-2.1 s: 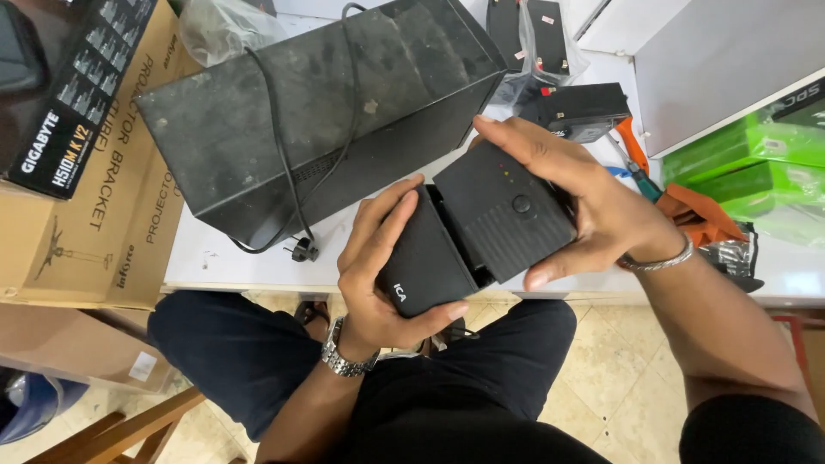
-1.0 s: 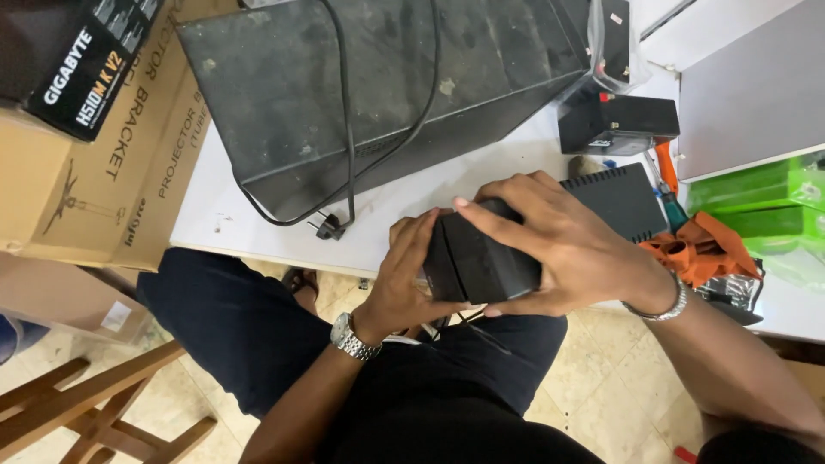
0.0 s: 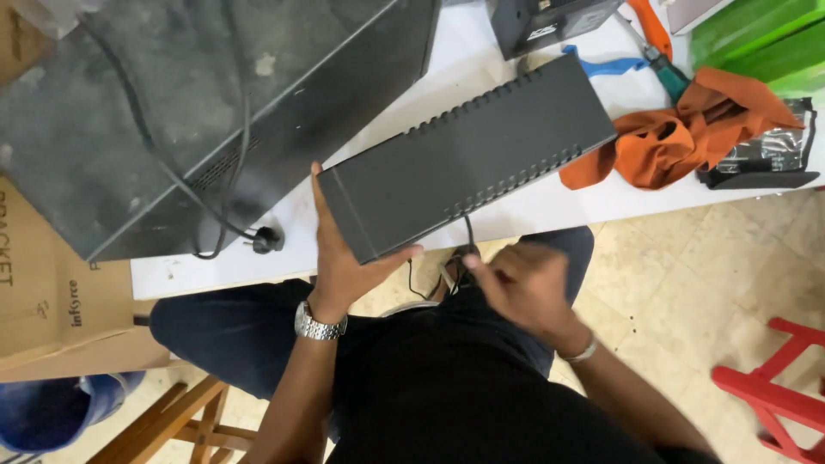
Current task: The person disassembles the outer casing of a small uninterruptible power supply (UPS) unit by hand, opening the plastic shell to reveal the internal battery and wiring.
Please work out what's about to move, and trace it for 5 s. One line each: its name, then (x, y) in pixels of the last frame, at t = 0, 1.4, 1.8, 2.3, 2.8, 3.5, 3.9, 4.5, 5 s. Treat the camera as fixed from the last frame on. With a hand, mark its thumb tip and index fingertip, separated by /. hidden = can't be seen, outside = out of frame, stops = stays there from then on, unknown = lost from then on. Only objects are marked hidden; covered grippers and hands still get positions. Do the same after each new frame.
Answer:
small black ICA UPS unit: (467, 157) (395, 216) (460, 178) (425, 186) (380, 202) (383, 197) (457, 173) (469, 163) (475, 163)
thin black power cord of the small UPS: (469, 242) (741, 73) (697, 233) (628, 264) stops
left hand: (422, 252)/(305, 174) (379, 280)/(319, 202) (400, 255)/(324, 168) (394, 254)/(339, 168) (391, 255)/(332, 167) (401, 282)/(324, 154) (401, 251)/(333, 143) (397, 264)/(323, 143) (398, 255)/(331, 146)
right hand: (472, 263)/(497, 283) outside/(777, 117) (733, 265)/(710, 259) (389, 295)/(312, 147) (383, 245)/(339, 150) (380, 270)/(329, 146) (657, 146)/(637, 103) (590, 183)/(613, 153) (595, 183)/(621, 152)

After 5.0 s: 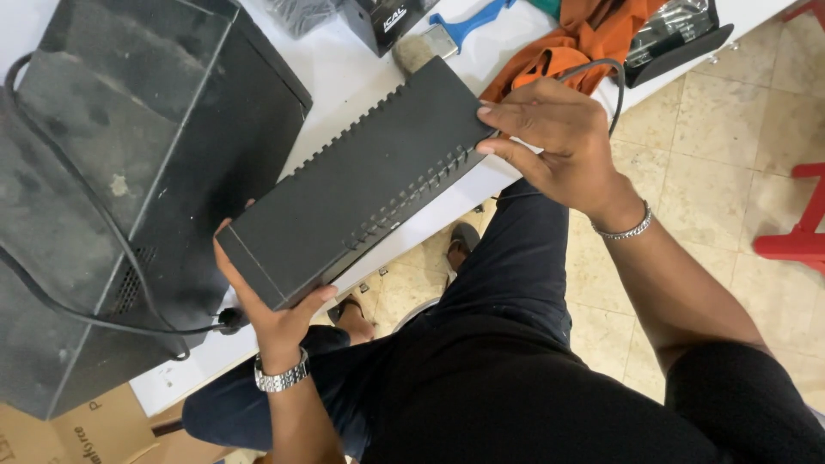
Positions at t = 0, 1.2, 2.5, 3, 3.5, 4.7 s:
small black ICA UPS unit: (357, 180) (395, 172) (357, 197) (363, 188) (333, 219) (331, 235)
left hand: (333, 292)/(226, 223) (346, 292)/(229, 219) (348, 277)/(249, 216) (361, 284)/(215, 239) (356, 268)/(267, 223) (378, 270)/(273, 222)
right hand: (478, 148)/(482, 112) (499, 183)/(525, 131) (389, 169)/(358, 106) (399, 173)/(360, 112) (323, 301)/(203, 265) (327, 296)/(225, 255)

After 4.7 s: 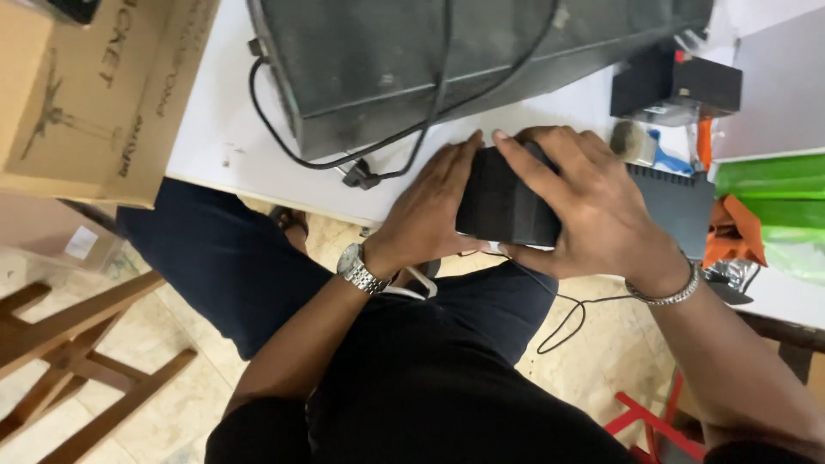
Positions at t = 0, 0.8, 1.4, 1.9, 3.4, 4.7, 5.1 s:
small black ICA UPS unit: (548, 202) (614, 204) (617, 208) (617, 209) (815, 247) (802, 248) (784, 260)
left hand: (494, 250)/(478, 138) (566, 248)/(569, 144) (562, 253)/(565, 144) (552, 256)/(559, 150) (774, 312)/(785, 185) (706, 302)/(742, 190) (689, 311)/(709, 206)
right hand: (494, 241)/(499, 137) (592, 259)/(635, 144) (589, 259)/(642, 153) (597, 262)/(651, 162) outside outside outside

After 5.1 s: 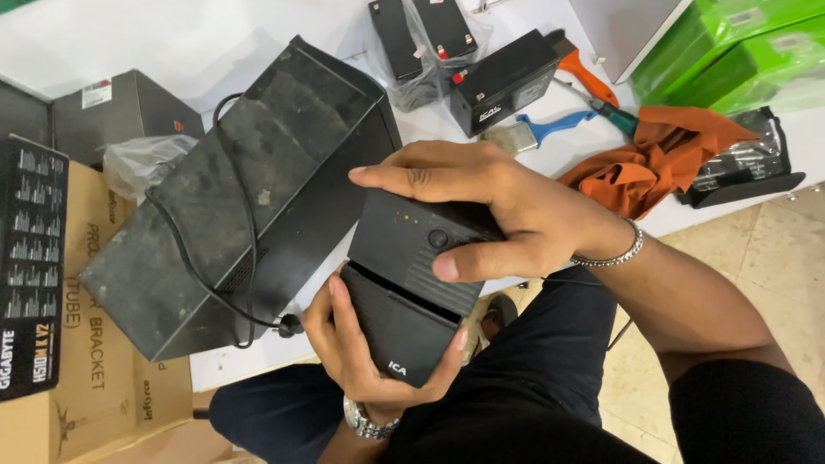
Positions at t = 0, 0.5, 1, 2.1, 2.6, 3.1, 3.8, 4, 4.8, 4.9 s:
small black ICA UPS unit: (410, 284) (459, 206) (469, 219) (493, 203) (516, 196) (521, 206) (532, 196) (540, 190) (573, 182) (576, 184)
left hand: (459, 330)/(332, 284) (499, 320)/(372, 184) (521, 331)/(376, 190) (508, 310)/(380, 137) (557, 333)/(399, 150) (542, 326)/(406, 155) (474, 208)/(489, 80) (478, 206)/(487, 78) (538, 239)/(514, 82) (555, 242)/(523, 84)
right hand: (433, 269)/(356, 174) (494, 139)/(406, 89) (491, 147)/(417, 122) (540, 126)/(514, 104) (573, 221)/(568, 170) (562, 346)/(638, 202) (572, 257)/(603, 200) (589, 256)/(615, 200) (624, 259)/(623, 192) (620, 254)/(621, 188)

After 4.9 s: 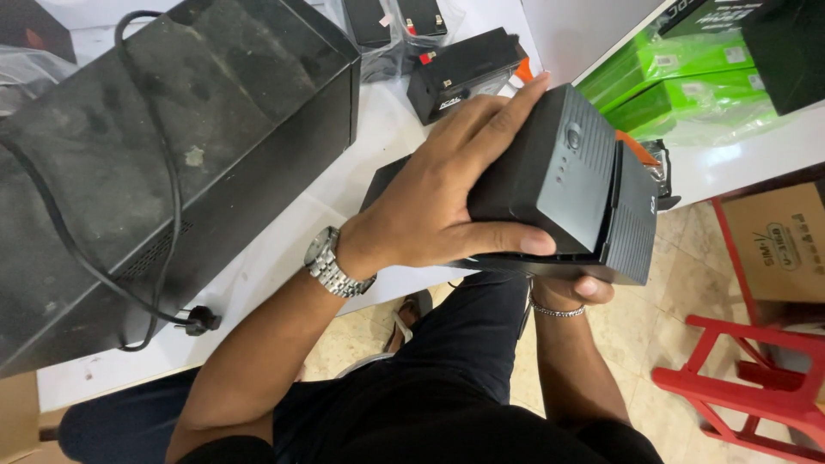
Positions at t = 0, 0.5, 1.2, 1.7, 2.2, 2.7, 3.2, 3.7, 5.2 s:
small black ICA UPS unit: (548, 191) (546, 201) (521, 177) (497, 192) (499, 182) (496, 151) (499, 158) (509, 158) (435, 249)
left hand: (550, 248)/(542, 83) (560, 267)/(554, 94) (492, 232)/(462, 83) (465, 249)/(449, 95) (453, 232)/(410, 82) (460, 143)/(424, 26) (469, 162)/(419, 36) (476, 202)/(435, 62) (461, 316)/(481, 169)
right hand: (562, 258)/(570, 197) (532, 257)/(540, 215) (509, 246)/(531, 187) (495, 257)/(522, 199) (506, 245)/(571, 124) (537, 179)/(544, 126) (539, 181)/(542, 117) (559, 185)/(562, 133) (482, 315)/(505, 252)

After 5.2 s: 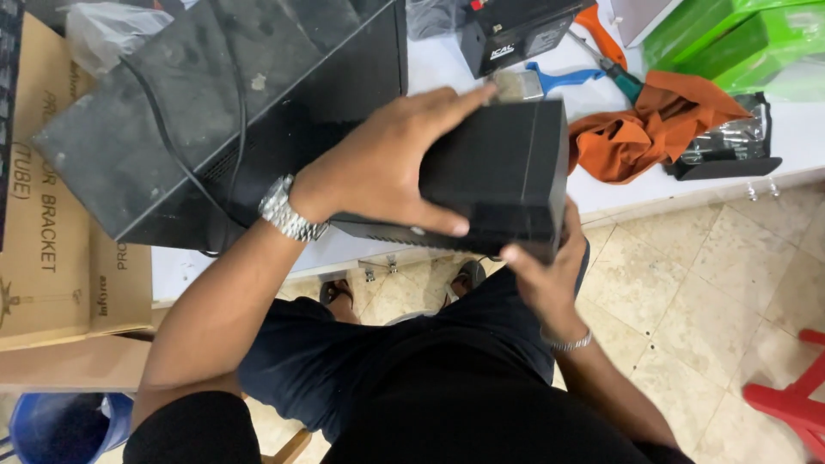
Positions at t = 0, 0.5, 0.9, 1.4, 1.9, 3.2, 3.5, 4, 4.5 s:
small black ICA UPS unit: (458, 174) (403, 234) (395, 240) (379, 252) (367, 264) (437, 195) (423, 180) (438, 174) (453, 156)
thin black power cord of the small UPS: (510, 252) (510, 252) (510, 252) (510, 252) (440, 229) (484, 113) (460, 91) (505, 239) (505, 239)
left hand: (474, 232)/(497, 80) (361, 300)/(356, 289) (381, 290)/(417, 262) (370, 299)/(415, 280) (386, 285)/(426, 270) (461, 245)/(490, 256) (516, 303)/(496, 279) (482, 234)/(504, 109) (469, 211)/(494, 80)
right hand: (503, 246)/(538, 192) (455, 323)/(539, 267) (456, 337)/(516, 260) (519, 316)/(497, 254) (467, 273)/(467, 243) (612, 148)/(542, 107) (563, 100)/(506, 81) (572, 190)/(539, 144) (486, 227)/(511, 155)

